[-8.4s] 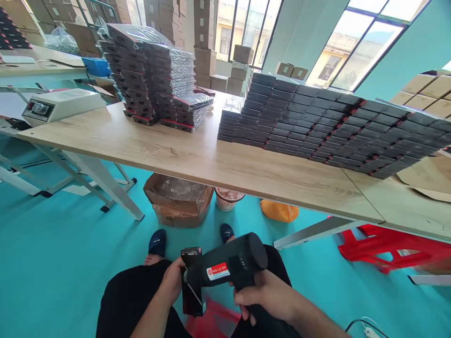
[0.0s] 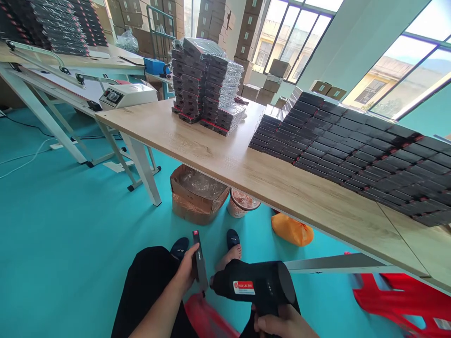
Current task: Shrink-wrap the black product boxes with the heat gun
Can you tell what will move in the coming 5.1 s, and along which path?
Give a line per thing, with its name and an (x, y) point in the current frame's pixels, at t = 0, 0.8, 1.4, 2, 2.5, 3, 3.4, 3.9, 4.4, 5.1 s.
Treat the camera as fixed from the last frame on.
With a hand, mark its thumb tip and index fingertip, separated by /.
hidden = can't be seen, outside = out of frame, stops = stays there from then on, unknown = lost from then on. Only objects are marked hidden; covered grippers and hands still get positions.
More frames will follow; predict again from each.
black heat gun: (255, 284) (254, 261) (273, 254) (251, 263) (246, 261) (260, 246) (258, 257) (253, 288) (242, 308) (260, 274)
black product box: hidden (207, 268) (209, 267) (206, 270) (206, 272) (206, 268) (206, 264) (204, 262) (200, 256) (193, 244)
right hand: (257, 323)/(253, 315) (257, 287)/(249, 282) (271, 270)/(264, 268) (252, 295)/(248, 291) (248, 297)/(245, 292) (252, 280)/(248, 278) (266, 296)/(262, 289) (259, 324)/(261, 325) outside/(245, 324) (264, 305)/(256, 299)

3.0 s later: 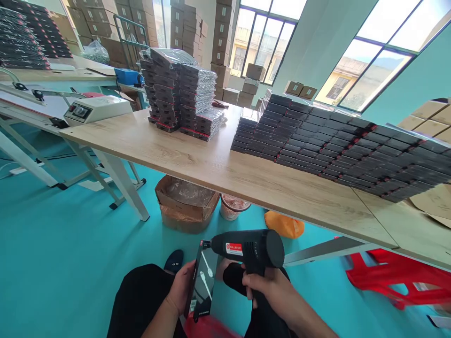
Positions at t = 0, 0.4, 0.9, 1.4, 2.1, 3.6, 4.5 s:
black heat gun: (248, 248) (248, 259) (246, 292) (237, 314) (251, 276) (256, 266) (252, 285)
black product box: (200, 280) (199, 276) (198, 274) (193, 268) (184, 258) (187, 265) hidden
right hand: (242, 284)/(239, 282) (258, 298)/(254, 291) (254, 327)/(257, 328) outside/(242, 331) (256, 307)/(250, 302) (255, 290)/(249, 286) (250, 314)/(244, 318)

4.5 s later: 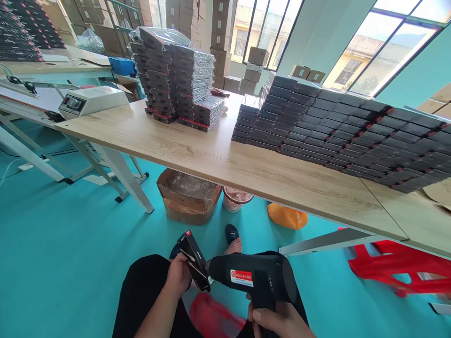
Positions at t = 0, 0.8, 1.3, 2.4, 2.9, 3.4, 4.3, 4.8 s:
black heat gun: (254, 276) (236, 245) (273, 269) (242, 261) (237, 242) (227, 260) (247, 270) (250, 265)
black product box: hidden (200, 270) (188, 265) (198, 276) (199, 272) (198, 279) (189, 252) (189, 253)
right hand: (252, 304)/(246, 307) (243, 282)/(240, 277) (276, 288)/(266, 287) (250, 285)/(245, 279) (244, 283)/(244, 284) (240, 290)/(241, 288) (251, 306)/(248, 303) (249, 297)/(244, 291)

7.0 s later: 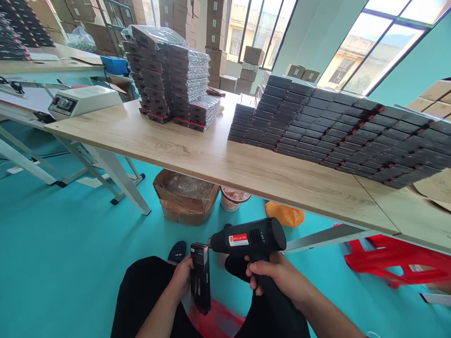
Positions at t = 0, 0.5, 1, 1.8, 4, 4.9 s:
black heat gun: (248, 239) (243, 291) (267, 262) (257, 248) (242, 282) (241, 255)
black product box: (201, 277) (196, 268) (207, 255) (205, 254) (191, 264) (195, 267)
left hand: (197, 266)/(194, 262) (191, 260)/(186, 259) (198, 263)/(203, 251) (194, 262)/(200, 250) (184, 253)/(188, 250) (188, 244)/(197, 243)
right hand: (249, 265)/(246, 262) (255, 329)/(251, 317) (267, 285)/(261, 282) (253, 275)/(251, 270) (250, 320)/(250, 318) (250, 290)/(249, 286)

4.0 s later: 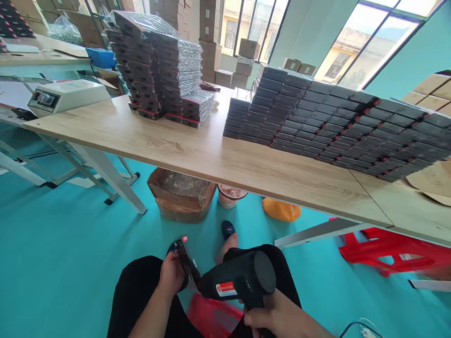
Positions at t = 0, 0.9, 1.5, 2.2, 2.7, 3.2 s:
black heat gun: (238, 280) (237, 254) (239, 231) (241, 262) (236, 257) (236, 276)
black product box: (188, 263) (192, 266) (195, 270) (184, 254) (195, 271) (191, 270)
left hand: (180, 252)/(184, 249) (184, 243)/(193, 242) (191, 253)/(190, 243) (175, 250)/(179, 249) (193, 257)/(192, 250) (187, 254)/(189, 246)
right hand: (246, 318)/(246, 316) (246, 288)/(245, 284) (236, 263)/(235, 259) (235, 298)/(232, 300) (241, 286)/(239, 280) (247, 317)/(245, 311)

